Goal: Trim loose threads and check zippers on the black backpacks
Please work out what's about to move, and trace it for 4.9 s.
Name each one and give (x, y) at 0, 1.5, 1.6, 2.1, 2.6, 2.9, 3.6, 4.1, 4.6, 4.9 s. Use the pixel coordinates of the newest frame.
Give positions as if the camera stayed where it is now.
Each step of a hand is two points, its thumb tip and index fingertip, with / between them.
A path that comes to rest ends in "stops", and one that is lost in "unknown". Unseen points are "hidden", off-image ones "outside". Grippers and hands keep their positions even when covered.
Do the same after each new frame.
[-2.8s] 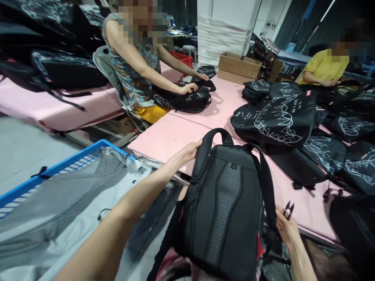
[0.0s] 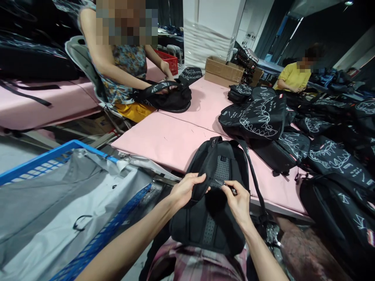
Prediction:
black backpack with white scribbles: (214, 195) (213, 196) (210, 195) (211, 196) (212, 196) (211, 196) (211, 196) (213, 189) (212, 187) (213, 184)
black thread snips: (224, 186) (216, 178) (214, 176) (223, 175) (213, 175) (216, 176) (237, 173) (213, 155) (208, 169) (216, 160)
left hand: (209, 175)/(206, 180) (208, 176)/(207, 179) (206, 174)/(206, 176) (201, 165)/(203, 171) (201, 168)/(202, 174) (201, 168)/(200, 174) (190, 205)/(187, 199) (195, 203)/(190, 197) (210, 145)/(210, 146) (205, 144)/(206, 147)
right hand: (224, 186)/(223, 184) (211, 178)/(213, 175) (209, 179)/(210, 183) (213, 173)/(213, 168) (213, 177)/(213, 177) (216, 177)/(214, 176) (234, 170)/(235, 169) (211, 156)/(212, 152) (210, 169)/(205, 168) (216, 160)/(214, 158)

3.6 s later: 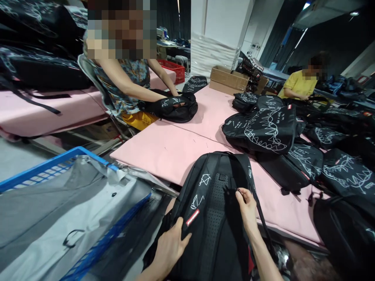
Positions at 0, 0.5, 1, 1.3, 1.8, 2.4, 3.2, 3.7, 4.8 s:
black backpack with white scribbles: (211, 222) (213, 213) (213, 211) (213, 208) (215, 207) (217, 211) (218, 214) (220, 215) (221, 207)
black thread snips: (241, 195) (215, 171) (209, 187) (218, 178) (215, 163) (235, 171) (232, 201) (234, 209) (236, 179)
left hand: (186, 232)/(184, 224) (192, 229)/(187, 220) (212, 160)/(212, 160) (206, 159)/(208, 162) (206, 158)/(207, 163) (220, 206)/(226, 205) (225, 166)/(223, 168) (226, 188)/(228, 188) (223, 179)/(228, 178)
right hand: (238, 193)/(239, 190) (213, 174)/(213, 169) (211, 187)/(206, 186) (218, 178)/(215, 175) (215, 162)/(215, 162) (234, 170)/(231, 169) (236, 197)/(234, 201) (237, 203)/(233, 204) (235, 180)/(234, 179)

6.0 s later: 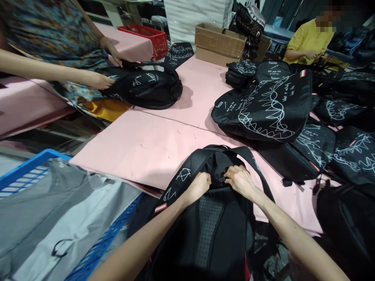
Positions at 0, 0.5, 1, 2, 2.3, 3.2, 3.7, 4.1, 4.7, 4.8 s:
black backpack with white scribbles: (208, 215) (209, 213) (207, 217) (209, 244) (210, 248) (219, 249) (211, 270) (216, 213) (243, 204) (244, 211)
black thread snips: hidden hidden hidden outside outside (244, 280) outside outside outside outside
left hand: (207, 183)/(210, 188) (207, 181)/(210, 187) (205, 183)/(207, 177) unknown
right hand: (225, 181)/(225, 179) (219, 180)/(219, 178) (229, 177)/(227, 173) outside outside/(233, 267) outside outside/(255, 271) outside unknown

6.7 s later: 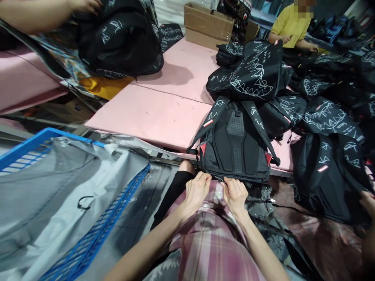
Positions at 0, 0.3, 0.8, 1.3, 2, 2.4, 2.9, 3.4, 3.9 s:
black backpack with white scribbles: (236, 142) (236, 140) (238, 142) (236, 142) (235, 148) (232, 156) stops
black thread snips: (221, 180) (220, 179) (245, 182) (269, 185) (259, 184) (251, 184) (271, 171) (259, 176) (244, 175)
right hand: (223, 183)/(223, 180) (221, 181)/(221, 178) (230, 185)/(229, 183) (266, 181)/(265, 181) (241, 196)/(237, 193) (240, 178)/(235, 174) (262, 171)/(256, 169) (257, 174)/(252, 172) (246, 178)/(246, 174)

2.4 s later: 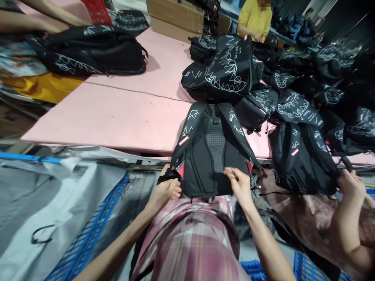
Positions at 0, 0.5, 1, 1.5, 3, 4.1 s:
black backpack with white scribbles: (214, 152) (218, 150) (223, 149) (223, 149) (217, 151) (220, 155)
black thread snips: (234, 176) (252, 161) (242, 167) (228, 169) (227, 159) (227, 162)
left hand: (183, 178)/(183, 184) (196, 161)/(194, 160) (210, 177)/(205, 173) (215, 173)/(215, 169) (184, 143)/(186, 137) (197, 155)/(190, 151)
right hand: (223, 172)/(218, 169) (244, 163)/(239, 161) (240, 166)/(236, 165) (230, 171)/(230, 168) (229, 160)/(227, 159) (229, 163)/(229, 160)

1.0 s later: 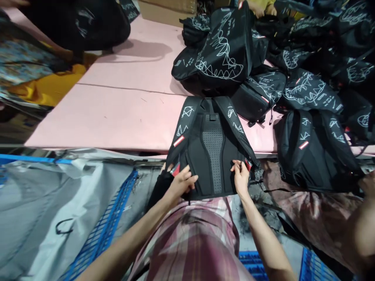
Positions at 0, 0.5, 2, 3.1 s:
black thread snips: (240, 166) (224, 169) (222, 158) (222, 161)
left hand: (201, 179)/(198, 174) (209, 174)/(209, 169) (175, 143)/(177, 135) (189, 155)/(184, 150)
right hand: (237, 165)/(233, 163) (225, 172)/(226, 167) (224, 159)/(223, 157) (225, 162)/(225, 159)

